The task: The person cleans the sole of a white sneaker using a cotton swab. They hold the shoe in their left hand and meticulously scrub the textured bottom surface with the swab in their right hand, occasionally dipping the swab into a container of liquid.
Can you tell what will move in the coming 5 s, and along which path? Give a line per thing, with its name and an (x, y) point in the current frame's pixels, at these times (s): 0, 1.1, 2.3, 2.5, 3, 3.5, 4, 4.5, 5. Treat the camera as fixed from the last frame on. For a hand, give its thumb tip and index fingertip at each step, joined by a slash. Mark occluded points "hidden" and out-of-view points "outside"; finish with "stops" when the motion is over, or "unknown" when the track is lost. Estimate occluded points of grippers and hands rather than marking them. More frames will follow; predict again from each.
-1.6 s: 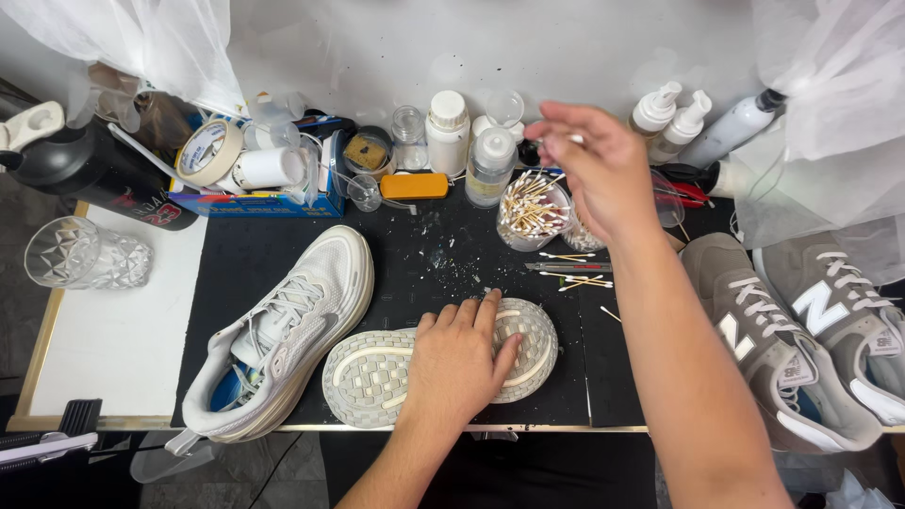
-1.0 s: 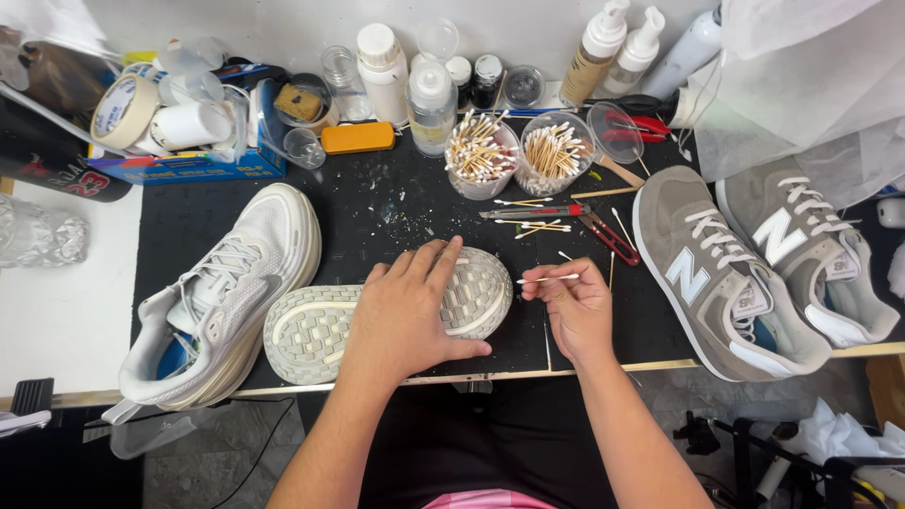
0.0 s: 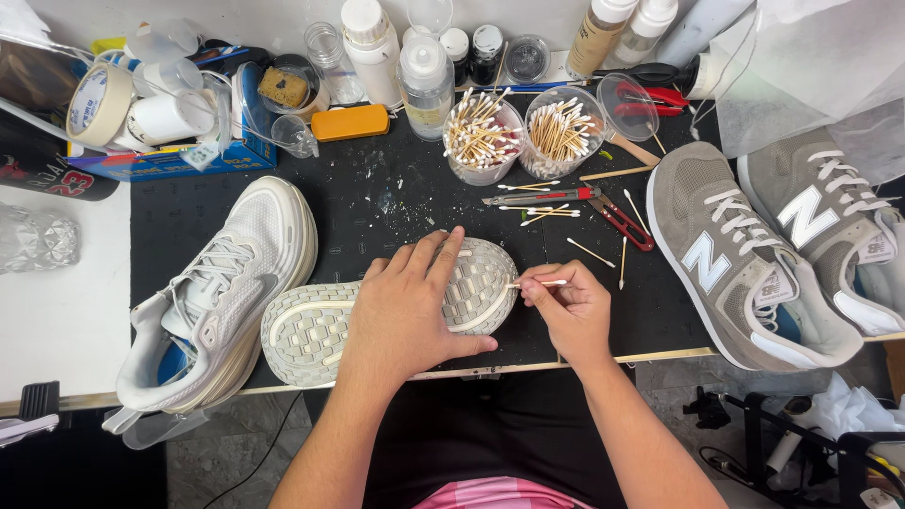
white sneaker: (387, 314) (387, 395) (422, 432) (425, 431) stops
wooden cotton swab: (537, 284) (516, 295) (496, 314) (489, 312) (480, 317) (481, 317) (488, 334) (475, 345) (475, 341)
left hand: (491, 355)/(454, 228) (462, 434)/(340, 324) (482, 397)/(423, 296) (490, 396)/(428, 299) (492, 394)/(432, 299) (494, 395)/(433, 300) (470, 362)/(429, 295) (470, 360)/(429, 293) (468, 363)/(429, 301)
right hand: (529, 282)/(540, 282) (515, 297)/(520, 288) (490, 322)/(489, 314) (484, 321)/(487, 312) (476, 329)/(477, 321) (476, 329)/(477, 319) (481, 344)/(483, 336) (473, 359)/(476, 347) (477, 351)/(478, 343)

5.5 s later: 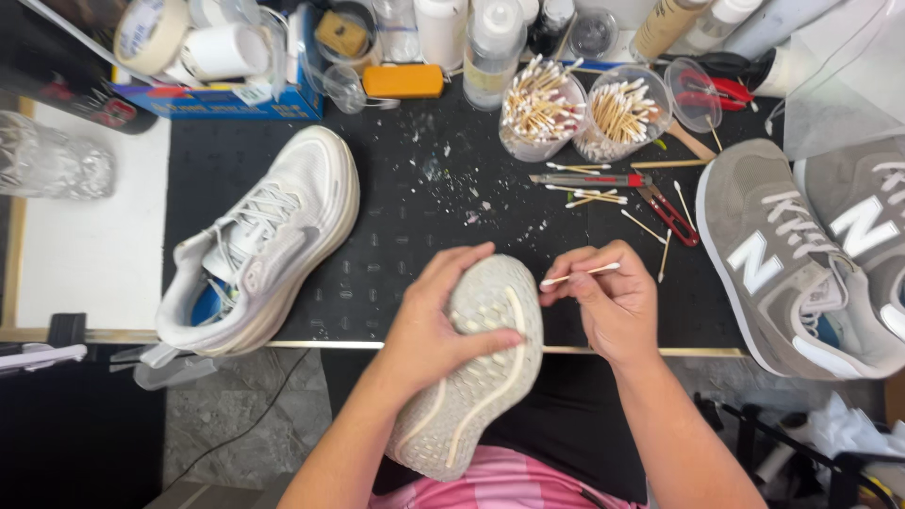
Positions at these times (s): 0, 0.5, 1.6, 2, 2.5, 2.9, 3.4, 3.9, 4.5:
white sneaker: (470, 368) (483, 378) stops
wooden cotton swab: (580, 274) (568, 290) (562, 291) (562, 290) (559, 298) (559, 311) (559, 294) (556, 297) (559, 305)
left hand: (518, 343)/(490, 248) (529, 365)/(498, 269) (534, 365)/(500, 271) stops
right hand: (575, 279)/(580, 272) (555, 295)/(553, 286) (552, 292)/(550, 284) (547, 294)/(548, 285) (542, 301)/(545, 293) (538, 310)/(548, 305) (544, 294)/(550, 288) (541, 297)/(548, 291) (540, 306)/(554, 303)

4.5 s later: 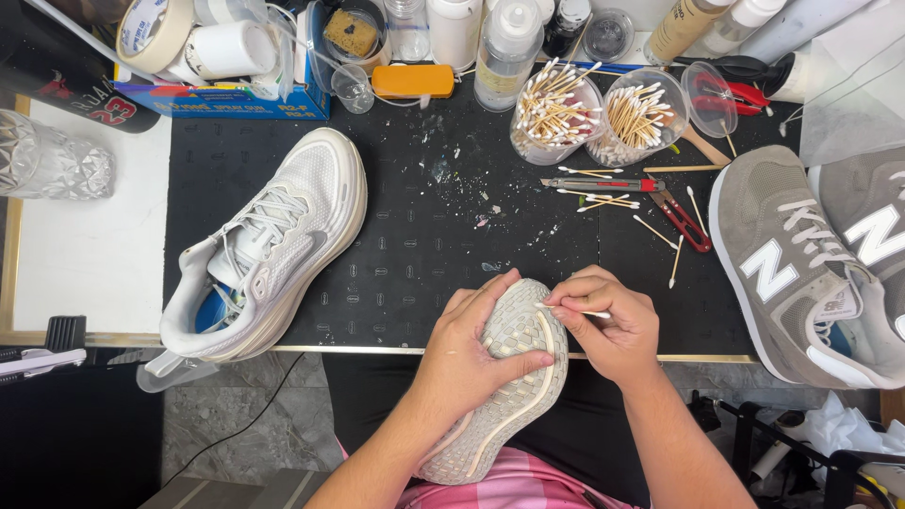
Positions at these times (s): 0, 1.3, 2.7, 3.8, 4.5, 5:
wooden cotton swab: (574, 310) (568, 291) (568, 295) (574, 288) (555, 300) (564, 289)
right hand: (555, 310)/(569, 308) (544, 296)/(553, 291) (548, 297)/(558, 292) (551, 295)/(559, 289) (534, 306)/(544, 302) (548, 294)/(558, 289)

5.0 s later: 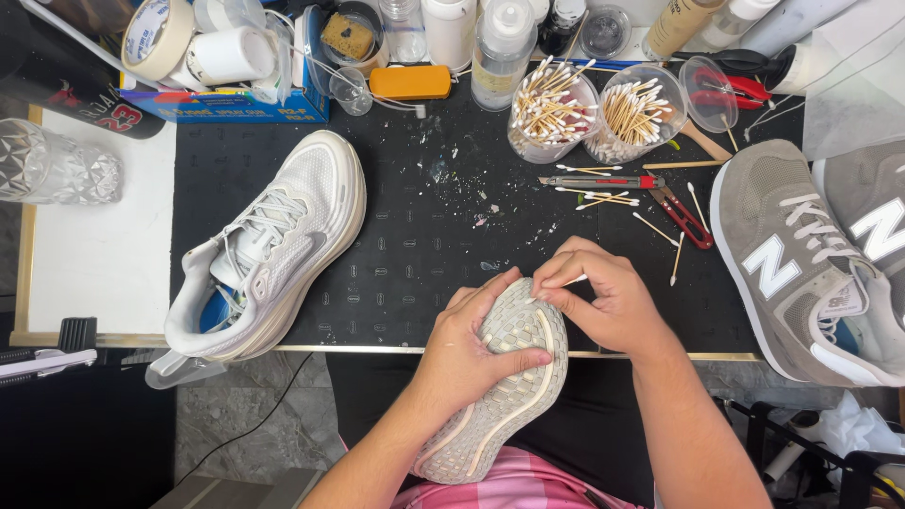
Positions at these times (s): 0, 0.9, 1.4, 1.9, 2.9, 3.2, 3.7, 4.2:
wooden cotton swab: (557, 288) (548, 298) (553, 295) (551, 286) (562, 281) (565, 284) (565, 289) (588, 284)
left hand: (548, 364)/(515, 271) (548, 364)/(513, 270) (547, 366)/(515, 271) (546, 365)/(516, 272) (548, 360)/(515, 270) (548, 358)/(514, 269) (545, 357)/(512, 268) (528, 354)/(509, 268)
right hand: (542, 293)/(551, 288) (530, 301)/(540, 296) (531, 303)/(542, 296) (535, 289)/(546, 288) (548, 288)/(563, 286) (547, 290)/(560, 288) (547, 293)/(555, 292) (583, 283)/(585, 286)

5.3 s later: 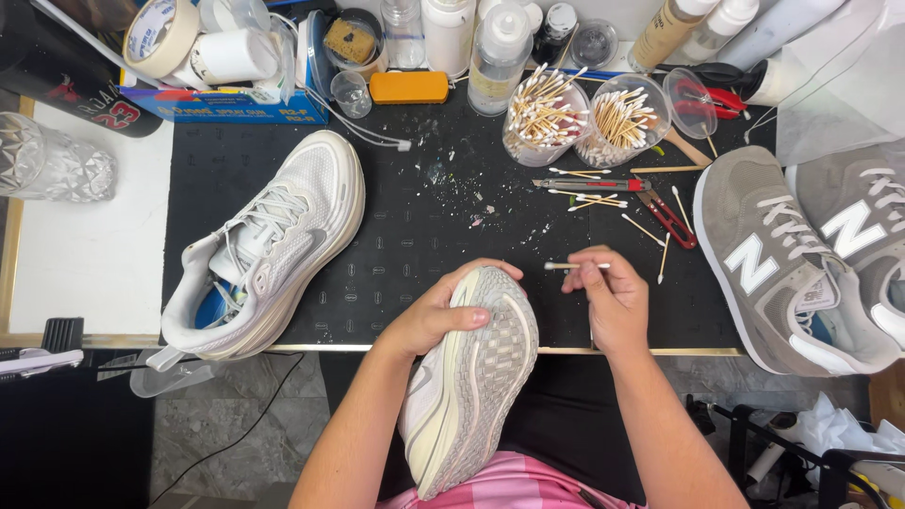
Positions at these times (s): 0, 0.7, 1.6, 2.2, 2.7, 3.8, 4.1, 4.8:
white sneaker: (470, 379) (461, 373) (469, 361) (384, 371) (384, 371) (384, 371) (384, 371) (477, 379)
wooden cotton swab: hidden hidden (584, 209) (591, 209) (600, 200) (596, 211) (605, 214) (550, 26)
left hand: (487, 320)/(518, 274) (453, 312)/(511, 284) (459, 306)/(513, 272) (631, 495)/(663, 416) (512, 504)/(535, 443) (522, 402)/(524, 345) (442, 361)/(449, 300) (530, 357)/(535, 280)
right hand: (586, 262)/(573, 259) (560, 110)/(559, 75) (577, 209)/(582, 204) (586, 208)/(588, 204) (605, 203)/(606, 197) (592, 213)/(590, 205) (598, 213)/(602, 204) (540, 20)/(541, 21)

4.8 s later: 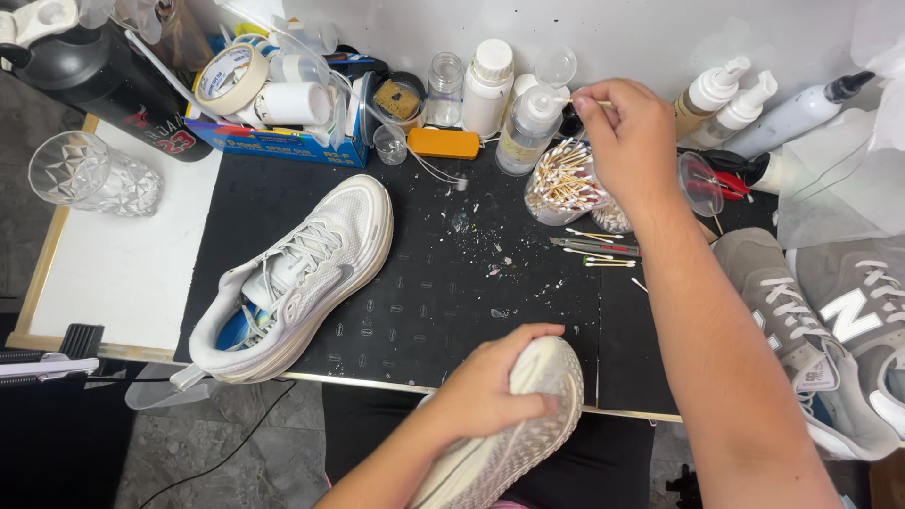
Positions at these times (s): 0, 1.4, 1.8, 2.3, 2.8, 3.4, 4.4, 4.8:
white sneaker: (506, 424) (467, 420) (519, 437) (550, 433) (549, 418) stops
wooden cotton swab: (590, 103) (555, 312) (601, 346) (596, 334) (580, 324) (577, 324) (584, 323) (591, 325)
left hand: (551, 405)/(557, 330) (464, 365)/(522, 306) (519, 440)/(535, 332) (544, 435)/(560, 334) (547, 421)/(556, 329) stops
right hand: (582, 98)/(582, 98) (546, 313)/(548, 314) (579, 348)/(606, 332) (580, 344)/(586, 335) (563, 332)/(567, 329) (563, 328)/(568, 326) (566, 326)/(572, 324) (576, 329)/(585, 326)

